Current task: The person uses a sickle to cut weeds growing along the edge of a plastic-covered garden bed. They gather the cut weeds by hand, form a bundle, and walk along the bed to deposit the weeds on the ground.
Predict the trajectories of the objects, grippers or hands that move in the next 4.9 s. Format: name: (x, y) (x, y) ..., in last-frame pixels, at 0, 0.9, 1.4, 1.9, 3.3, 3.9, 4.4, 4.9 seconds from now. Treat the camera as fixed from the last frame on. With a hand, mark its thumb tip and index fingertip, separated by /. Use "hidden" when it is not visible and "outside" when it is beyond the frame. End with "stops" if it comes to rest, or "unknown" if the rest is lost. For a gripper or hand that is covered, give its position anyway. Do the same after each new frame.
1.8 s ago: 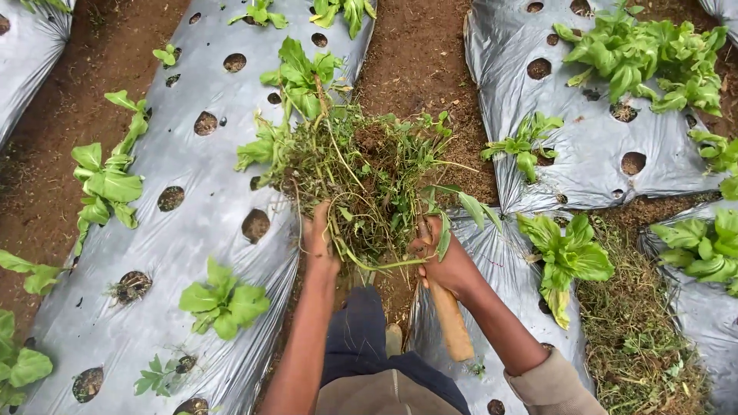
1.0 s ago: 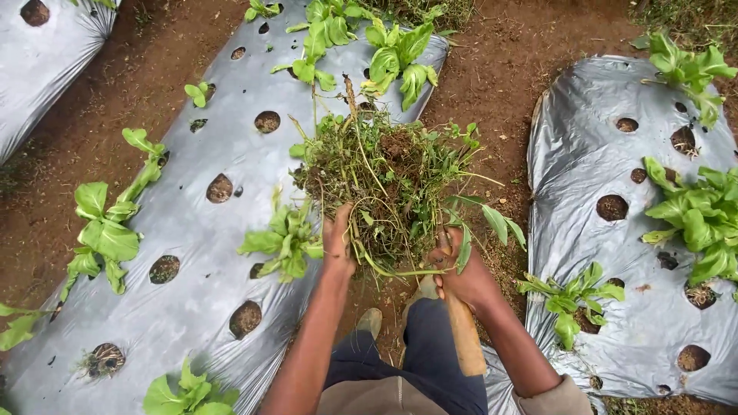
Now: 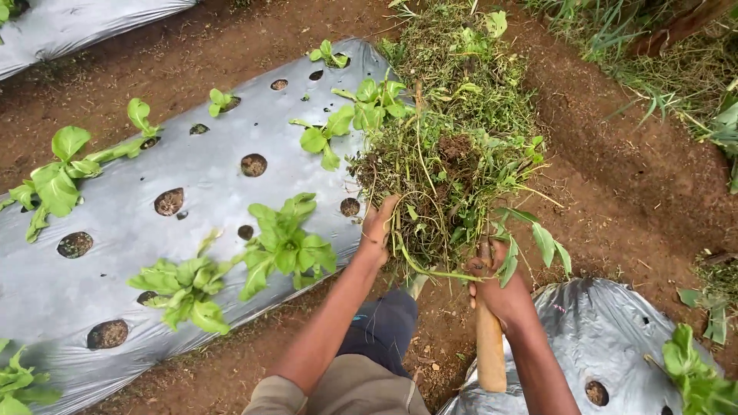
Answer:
sickle with wooden handle: (485, 256) (614, 9) outside outside outside outside outside outside
bundle of cut weeds: (444, 190) (502, 62) (489, 68) stops
left hand: (399, 191)/(376, 203) outside/(497, 26) (494, 55)/(492, 59) (505, 86)/(508, 95) outside outside outside (587, 3)/outside
right hand: (474, 266)/(489, 243) (614, 22)/(619, 13) outside outside outside outside outside outside

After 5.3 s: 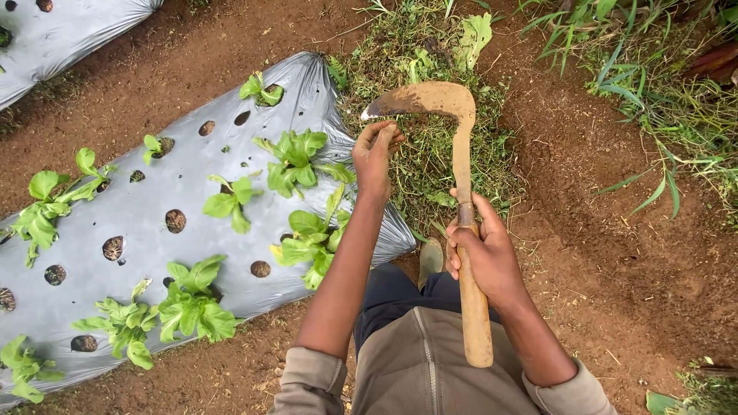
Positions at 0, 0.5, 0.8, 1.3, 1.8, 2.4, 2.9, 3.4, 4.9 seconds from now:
sickle with wooden handle: (465, 210) (455, 215) (455, 216) (476, 213) (470, 218) (476, 216) (552, 290) (498, 244) (229, 300)
left hand: (393, 124)/(394, 121) (379, 109)/(384, 122) (375, 119)/(384, 130) (389, 146)/(387, 145) (363, 109)/(371, 118) (364, 138)/(370, 149) (404, 187)/(410, 181) (295, 336)/(304, 343) outside
right hand: (450, 231)/(453, 190) (442, 235)/(445, 195) (443, 236)/(445, 196) (464, 232)/(470, 190) (456, 236)/(460, 193) (462, 231)/(470, 197) (538, 291)/(539, 299) (495, 252)/(498, 265) (237, 302)/(245, 298)

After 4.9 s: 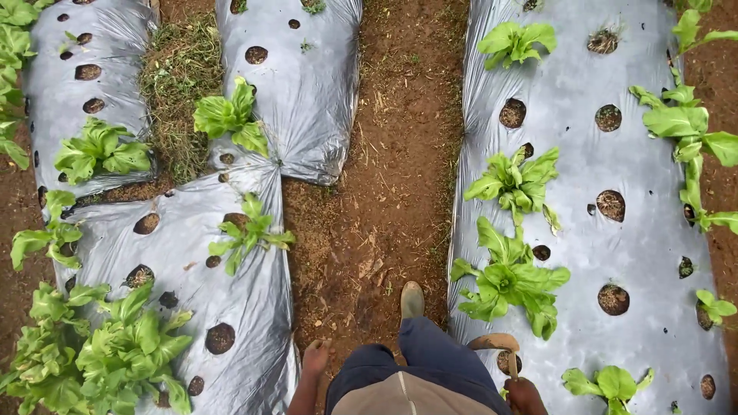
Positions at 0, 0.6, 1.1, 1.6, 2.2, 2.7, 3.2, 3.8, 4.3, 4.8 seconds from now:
sickle with wooden handle: (511, 369) (496, 214) (505, 151) (507, 55) outside outside outside outside outside outside
left hand: (331, 338)/(332, 341) (341, 221)/(344, 229) (347, 94)/(348, 101) (359, 50)/(362, 57) outside outside outside outside outside outside
right hand: (507, 383)/(506, 391) (495, 222)/(494, 230) (501, 176)/(498, 174) unknown

